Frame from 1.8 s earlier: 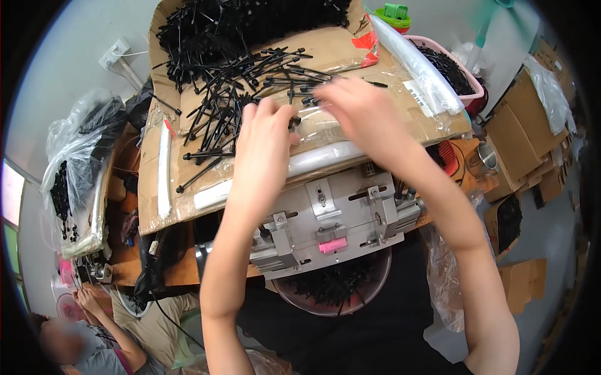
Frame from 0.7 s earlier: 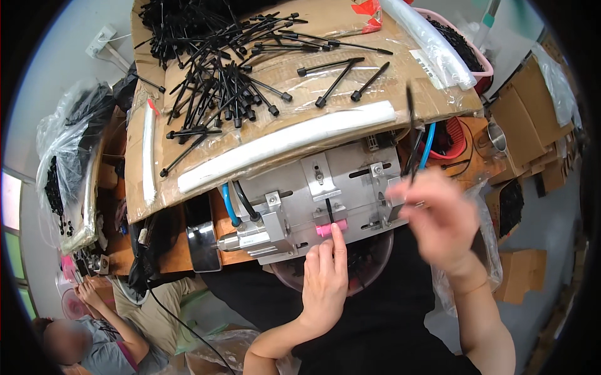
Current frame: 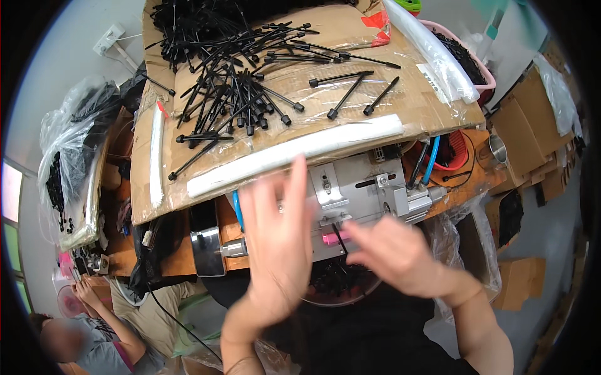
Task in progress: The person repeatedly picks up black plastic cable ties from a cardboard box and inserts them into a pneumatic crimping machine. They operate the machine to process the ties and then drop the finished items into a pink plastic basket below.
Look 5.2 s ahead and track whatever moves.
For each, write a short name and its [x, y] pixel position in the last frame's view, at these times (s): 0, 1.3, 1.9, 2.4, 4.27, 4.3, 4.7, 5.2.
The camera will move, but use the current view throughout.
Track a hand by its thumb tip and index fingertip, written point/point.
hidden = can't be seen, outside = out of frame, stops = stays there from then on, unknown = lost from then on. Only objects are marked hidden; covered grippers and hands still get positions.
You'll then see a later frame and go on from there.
black cable tie: [347, 96] [363, 230] [335, 249] hidden hidden hidden hidden hidden
black cable tie: [282, 97] [282, 97] [315, 217] [332, 224] hidden hidden hidden hidden
black cable tie: [381, 96] [381, 96] [381, 96] [414, 168] hidden hidden hidden hidden
left hand: [304, 205]/[302, 156] [327, 225]/[330, 178] [321, 271]/[326, 240] [336, 274]/[334, 237] [352, 298]/[348, 279] [350, 299]/[346, 280] [348, 302]/[346, 281] [165, 189]/[169, 173]
right hand: [359, 253]/[348, 220] [367, 267]/[366, 243] [400, 173]/[384, 139] [394, 225]/[396, 206] [355, 289]/[358, 283] [355, 290]/[359, 284] [379, 289]/[377, 280] [236, 138]/[226, 130]

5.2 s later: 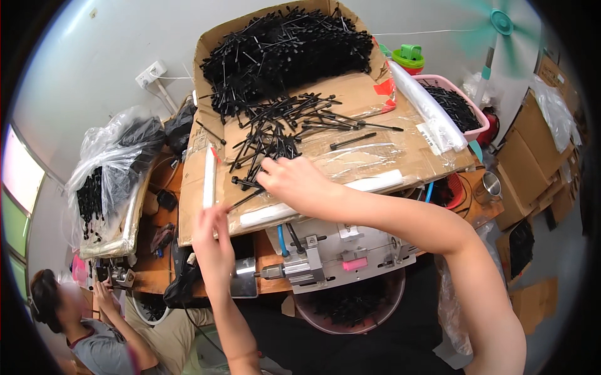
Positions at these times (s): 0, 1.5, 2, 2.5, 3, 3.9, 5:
black cable tie: [244, 200] [244, 200] [244, 200] [244, 200] [244, 200] [280, 192] [352, 253]
black cable tie: hidden [239, 183] [262, 173] [342, 253] [353, 253] hidden hidden
black cable tie: hidden [371, 131] [379, 115] [451, 144] [450, 168] [353, 262] hidden
black cable tie: hidden hidden hidden [391, 142] [391, 142] [391, 142] [429, 190]
left hand: [223, 219]/[228, 207] [223, 201]/[223, 197] [256, 200]/[256, 190] [353, 300]/[348, 271] [358, 292]/[359, 263] [249, 210]/[255, 205] [360, 292]/[357, 264]
right hand: [280, 187]/[273, 180] [378, 137]/[381, 131] [390, 120]/[388, 119] [477, 153]/[450, 136] [456, 215]/[456, 195] [372, 268]/[370, 246] [422, 239]/[426, 222]

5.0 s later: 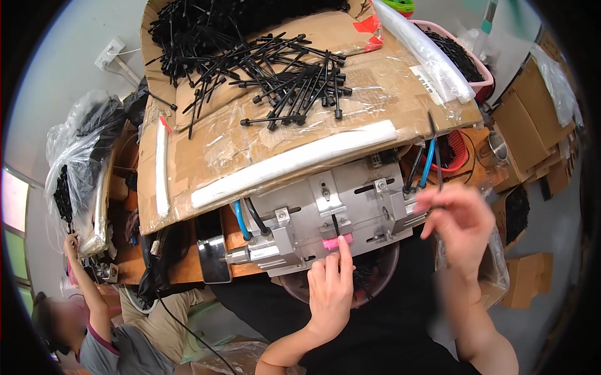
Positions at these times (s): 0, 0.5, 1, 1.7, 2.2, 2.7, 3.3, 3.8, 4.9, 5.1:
black cable tie: [436, 150] [337, 230] hidden hidden hidden hidden hidden hidden hidden hidden
black cable tie: [270, 119] [270, 119] [260, 118] [334, 227] [334, 221] hidden hidden hidden hidden hidden
black cable tie: hidden hidden hidden [345, 61] [379, 253] [338, 231] [337, 238] hidden hidden hidden
black cable tie: hidden hidden hidden hidden [283, 107] [245, 123] [311, 259] [335, 225] hidden hidden
black cable tie: hidden hidden hidden hidden hidden hidden hidden [271, 116] [335, 226] [336, 226]
left hand: [348, 270]/[342, 238] [329, 290]/[307, 257] [244, 128]/[250, 113] [344, 275]/[339, 243] [330, 269]/[339, 227] [241, 128]/[247, 121] [312, 267]/[304, 235] [338, 275]/[339, 235] [349, 271]/[342, 239] [351, 271]/[343, 236]
right hand: [425, 215]/[432, 193] [344, 273]/[341, 243] [335, 115]/[325, 111] [378, 104]/[367, 88] [373, 262]/[376, 238] [346, 272]/[341, 242] [285, 106]/[287, 105] [399, 147]/[399, 120] [359, 281]/[369, 240] [366, 281]/[378, 241]

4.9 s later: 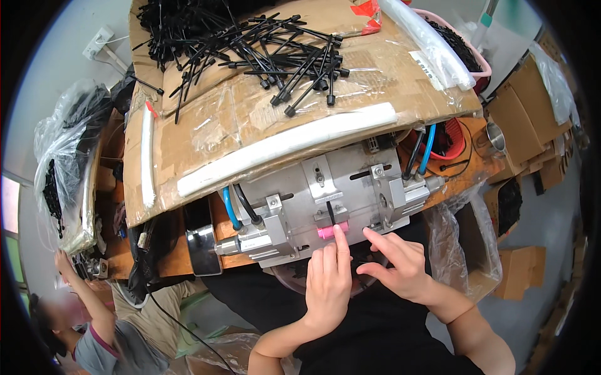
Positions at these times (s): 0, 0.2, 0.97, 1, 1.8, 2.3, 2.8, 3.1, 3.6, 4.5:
black cable tie: [294, 81] [294, 81] [255, 127] [248, 130] [327, 216] hidden hidden hidden hidden hidden
black cable tie: [308, 92] [308, 92] [270, 118] [270, 116] [270, 116] [266, 118] [332, 218] [331, 218] hidden hidden
black cable tie: hidden hidden [331, 66] [340, 61] [387, 221] [332, 218] hidden hidden hidden hidden
black cable tie: hidden hidden hidden hidden hidden hidden hidden hidden [233, 120] [253, 134]
black cable tie: hidden hidden hidden hidden hidden hidden hidden hidden [306, 82] [308, 43]
left hand: [344, 260]/[338, 227] [346, 261]/[339, 225] [225, 168]/[226, 151] [224, 170]/[224, 154] [339, 262]/[334, 230] [242, 156]/[249, 147] [337, 269]/[342, 231] [326, 264]/[340, 219] [217, 117]/[222, 108] [270, 152]/[257, 133]
right hand: [355, 271]/[366, 229] [363, 271]/[376, 229] [331, 77]/[317, 60] [338, 70]/[324, 51] [388, 236]/[391, 214] [339, 261]/[334, 231] [352, 78]/[331, 67] [362, 78]/[349, 65] [347, 77]/[342, 71] [301, 25]/[297, 18]

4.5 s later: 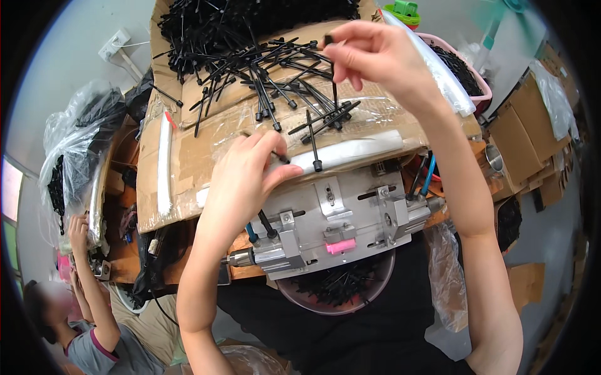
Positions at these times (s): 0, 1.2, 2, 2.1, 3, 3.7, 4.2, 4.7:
black cable tie: [332, 73] [346, 239] [345, 242] [345, 242] hidden hidden hidden hidden
black cable tie: [313, 141] [313, 141] [263, 139] [256, 153] [347, 242] hidden hidden hidden
black cable tie: hidden hidden [336, 114] [342, 116] [355, 237] hidden hidden hidden
black cable tie: hidden hidden [315, 131] [315, 131] [315, 131] [341, 230] hidden hidden
black cable tie: hidden hidden hidden hidden [341, 106] [334, 97] [351, 233] [343, 237]
black cable tie: hidden hidden hidden hidden [317, 110] [317, 110] [322, 120] [303, 188]
left hand: [288, 171]/[278, 152] [314, 181]/[314, 149] [263, 176]/[263, 164] [262, 200]/[260, 183] [307, 182]/[316, 160] [351, 272]/[346, 241] [323, 144]/[320, 114] [319, 242]/[325, 216]
right hand: [327, 56]/[322, 47] [357, 273]/[354, 248] [340, 105]/[337, 101] [340, 103]/[337, 98] [360, 278]/[359, 251] [345, 105]/[342, 94] [357, 273]/[359, 252] [353, 258]/[354, 232]

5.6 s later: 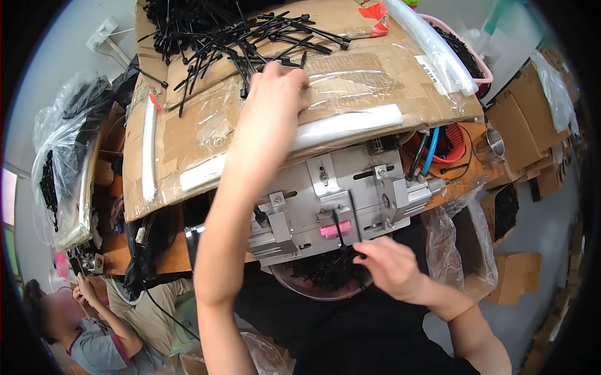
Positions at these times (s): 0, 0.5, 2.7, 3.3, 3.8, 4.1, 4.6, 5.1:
black cable tie: [355, 217] [336, 217] hidden hidden hidden hidden hidden hidden
black cable tie: [303, 64] [300, 163] hidden hidden hidden hidden hidden hidden
black cable tie: hidden hidden [432, 106] [337, 215] hidden hidden hidden hidden
black cable tie: hidden hidden [246, 115] [249, 115] [335, 211] [332, 227] hidden hidden
black cable tie: hidden hidden [344, 66] [344, 66] [346, 62] [391, 158] [338, 215] hidden
black cable tie: hidden hidden [273, 92] [273, 92] [273, 92] [273, 92] [263, 111] [337, 212]
left hand: [299, 99]/[303, 78] [311, 236]/[301, 186] [334, 266]/[338, 224] [246, 167]/[250, 140] [347, 259]/[342, 223] [313, 219]/[315, 178] [251, 157]/[255, 118] [340, 262]/[341, 226]
right hand: [357, 259]/[358, 241] [340, 264]/[339, 231] [422, 171]/[425, 152] [339, 264]/[339, 229] [351, 68]/[346, 54] [390, 185]/[391, 167] [344, 261]/[341, 229] [373, 253]/[385, 212]

